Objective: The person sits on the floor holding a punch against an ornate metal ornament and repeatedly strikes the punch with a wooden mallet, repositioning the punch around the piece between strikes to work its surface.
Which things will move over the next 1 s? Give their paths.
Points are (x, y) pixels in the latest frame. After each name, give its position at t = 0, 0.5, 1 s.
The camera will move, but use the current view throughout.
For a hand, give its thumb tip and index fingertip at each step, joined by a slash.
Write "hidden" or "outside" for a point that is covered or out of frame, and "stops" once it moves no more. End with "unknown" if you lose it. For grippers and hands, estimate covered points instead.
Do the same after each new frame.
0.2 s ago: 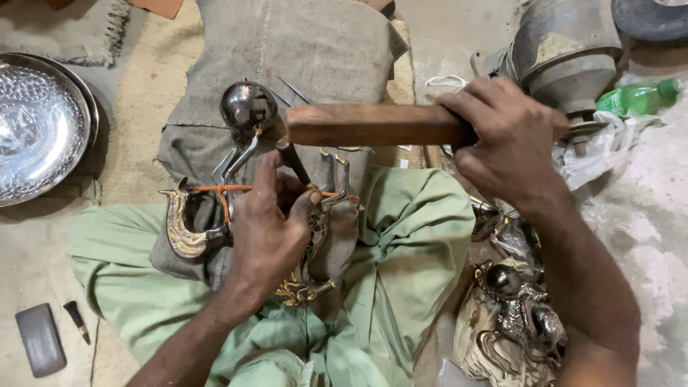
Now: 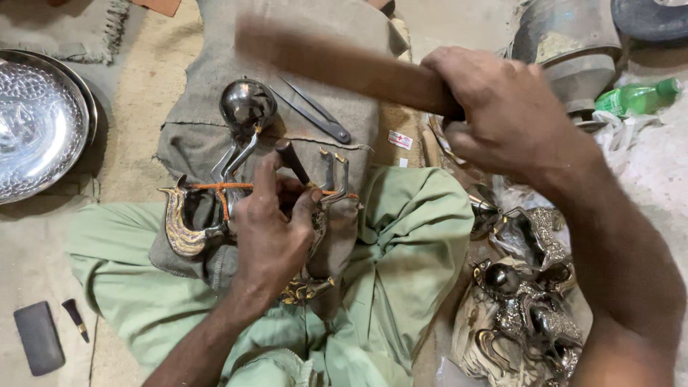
wooden mallet stick: (387, 78) (457, 114) (492, 132)
dark metal punch: (298, 168) (320, 164) (344, 182)
left hand: (314, 190)/(291, 167) (317, 193)/(312, 151) (316, 206)/(349, 161)
right hand: (461, 106)/(433, 71) (490, 122)/(475, 86) (473, 171)/(498, 132)

